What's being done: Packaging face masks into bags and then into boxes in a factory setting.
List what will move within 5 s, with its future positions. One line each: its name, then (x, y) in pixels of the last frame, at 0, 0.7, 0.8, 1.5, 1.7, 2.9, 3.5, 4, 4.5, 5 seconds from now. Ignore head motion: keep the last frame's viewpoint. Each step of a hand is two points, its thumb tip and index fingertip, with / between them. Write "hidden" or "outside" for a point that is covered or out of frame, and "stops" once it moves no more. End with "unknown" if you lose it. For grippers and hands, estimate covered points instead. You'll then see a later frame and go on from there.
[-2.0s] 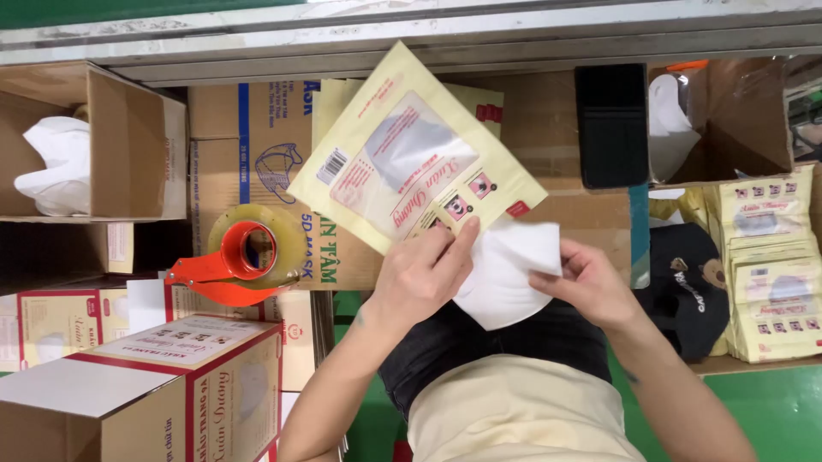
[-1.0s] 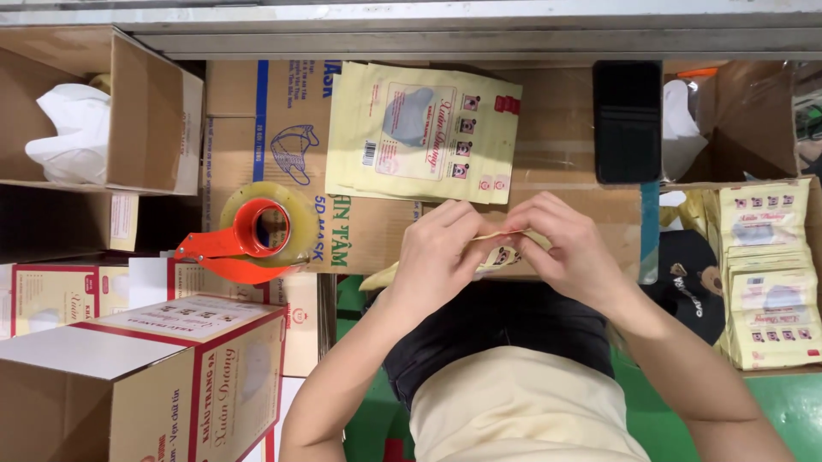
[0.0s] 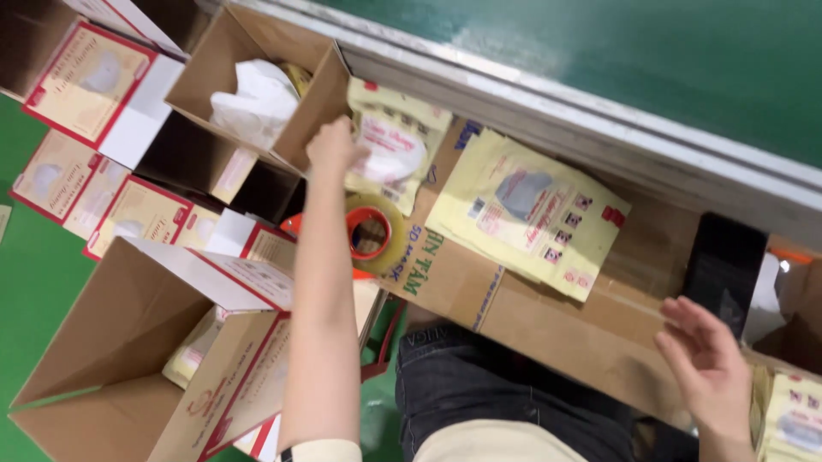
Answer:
left hand: (365, 154)/(349, 131) (528, 307)/(519, 305) (528, 308)/(518, 307) (524, 299)/(516, 300) (520, 296)/(513, 298) (546, 321)/(545, 314) (532, 312)/(528, 305) (516, 311)/(514, 307) (515, 308)/(514, 302) (627, 290)/(610, 167)
right hand: (663, 339)/(681, 303) (627, 297)/(633, 284) (627, 297)/(633, 283) (628, 291)/(634, 280) (624, 290)/(631, 277) (548, 323)/(549, 311) (548, 328)/(556, 317) (772, 146)/(821, 106) outside (726, 309)/(746, 263)

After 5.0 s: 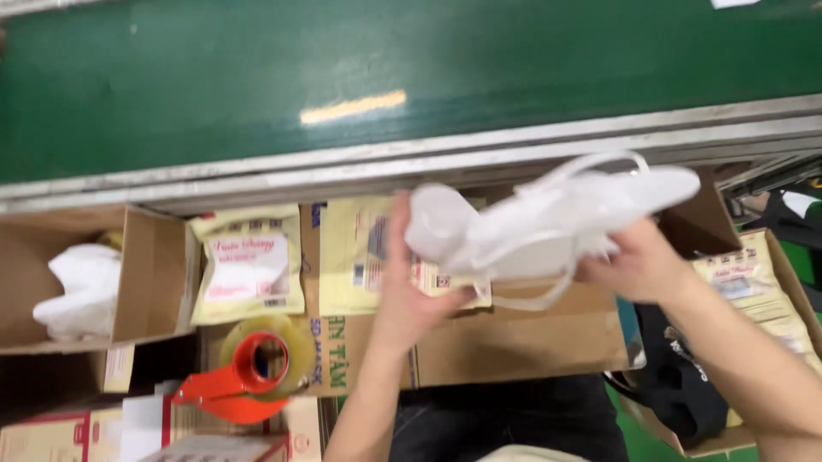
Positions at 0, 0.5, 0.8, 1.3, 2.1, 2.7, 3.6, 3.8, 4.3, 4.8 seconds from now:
yellow mask bag: (372, 250) (372, 250) (372, 250) (372, 250) (372, 250) (397, 235) (431, 242) (419, 246) (476, 307) (430, 348)
stack of white masks: (546, 225) (542, 294) (516, 299) (521, 298) (517, 302) (583, 277) (509, 331) (522, 324) (467, 312) hidden
left hand: (478, 289)/(406, 196) (510, 329)/(505, 275) (497, 319)/(487, 278) (511, 357)/(481, 273) (524, 334)/(500, 289) (490, 294)/(473, 263) (444, 290)/(445, 275) (468, 310)/(472, 286) (548, 368)/(545, 327) (474, 328)/(463, 318)
right hand: (562, 256)/(547, 216) (540, 351)/(572, 233) (528, 329)/(537, 266) (537, 352)/(556, 248) (510, 359)/(530, 247) (617, 314)/(617, 290) (562, 329)/(551, 294) (541, 319)/(530, 290) (542, 308)/(531, 299) (495, 323)/(492, 303)

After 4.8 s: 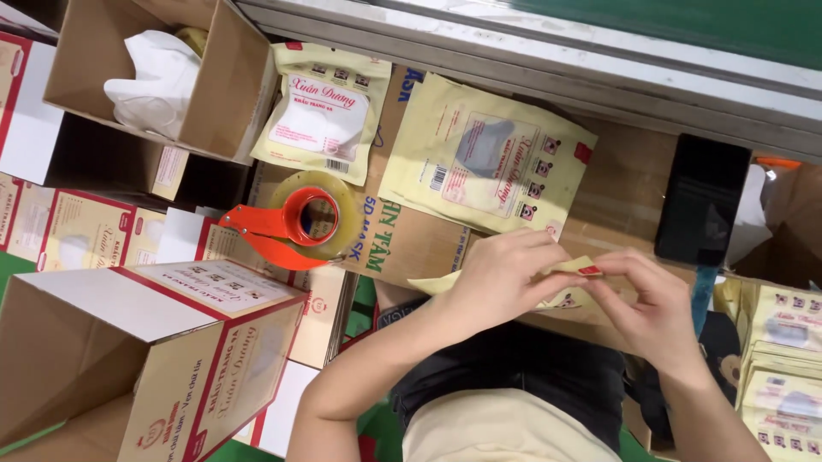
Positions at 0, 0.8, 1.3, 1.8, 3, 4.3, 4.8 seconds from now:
yellow mask bag: (546, 285) (465, 198) (359, 118) (359, 111) stops
yellow mask bag: (495, 159) (495, 159) (495, 159) (495, 159) (495, 159) (546, 176) (557, 189)
stack of white masks: hidden hidden outside outside (642, 269) (633, 284) (574, 312)
left hand: (579, 282)/(568, 267) (443, 199)/(422, 157) (368, 107)/(348, 67) (468, 180)/(466, 147) (622, 290)/(620, 230) (563, 228)/(568, 207) (557, 272)/(584, 252)
right hand: (588, 284)/(594, 263) (594, 262)/(610, 224) (640, 74)/outside outside (574, 305)/(668, 223) (674, 330)/(679, 286) (599, 319)/(596, 293)

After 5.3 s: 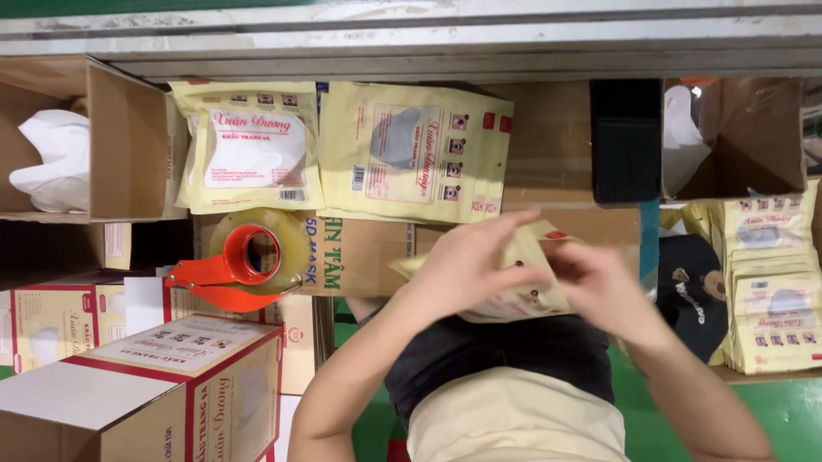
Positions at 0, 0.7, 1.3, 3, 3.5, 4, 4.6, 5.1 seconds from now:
yellow mask bag: (514, 272) (504, 264) (277, 153) outside (195, 425) outside outside hidden
left hand: (542, 278)/(538, 210) (494, 251)/(480, 245) (272, 156)/(229, 120) outside (176, 410)/(191, 407) outside/(68, 452) (459, 255)/(458, 252) (464, 246)/(462, 242)
right hand: (537, 287)/(532, 260) (541, 250)/(535, 237) (570, 244)/(578, 188) (535, 209)/(528, 186) unknown

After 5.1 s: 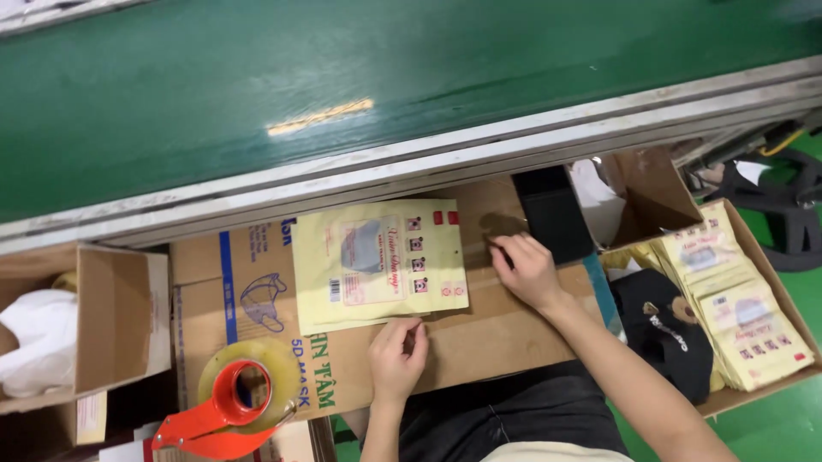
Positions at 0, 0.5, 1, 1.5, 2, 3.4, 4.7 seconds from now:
yellow mask bag: (383, 259) (383, 259) (383, 259) (383, 259) (383, 259) (360, 251) (434, 291)
stack of white masks: hidden hidden outside outside (478, 298) (542, 268) (436, 294)
left hand: (422, 326)/(419, 323) (417, 327)/(415, 323) (411, 329)/(410, 325) (411, 330)/(409, 324) (441, 330)/(432, 297) (455, 295)/(436, 274) (484, 363)/(481, 333)
right hand: (495, 248)/(497, 240) (514, 236)/(543, 191) (534, 43)/outside (546, 14)/(548, 2) (526, 334)/(509, 256) (583, 291)/(576, 262) (502, 314)/(493, 300)

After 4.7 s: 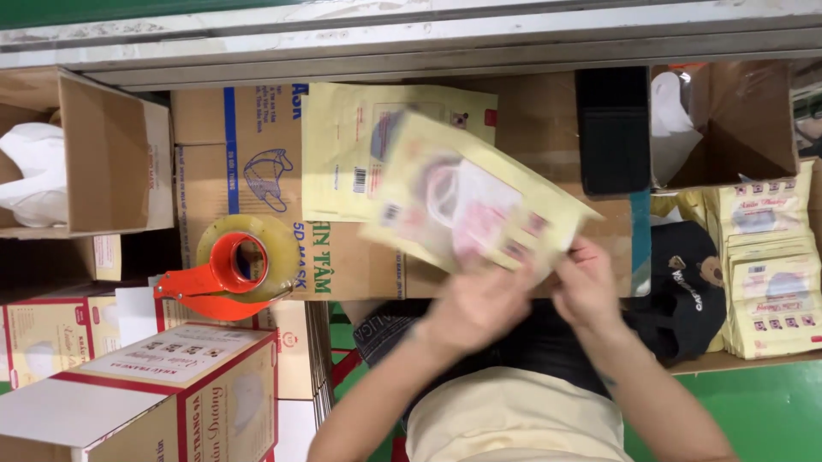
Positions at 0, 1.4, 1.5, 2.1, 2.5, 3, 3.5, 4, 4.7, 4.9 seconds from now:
yellow mask bag: (478, 208) (461, 245) (374, 188) (213, 173) (224, 171) stops
left hand: (522, 295)/(530, 265) (432, 269)/(392, 205) (351, 206)/(308, 174) (276, 175)/(244, 139) (480, 254)/(473, 250) stops
right hand: (547, 248)/(540, 231) (542, 229)/(538, 211) (540, 234)/(546, 181) (531, 215)/(532, 185) (521, 190)/(528, 171) stops

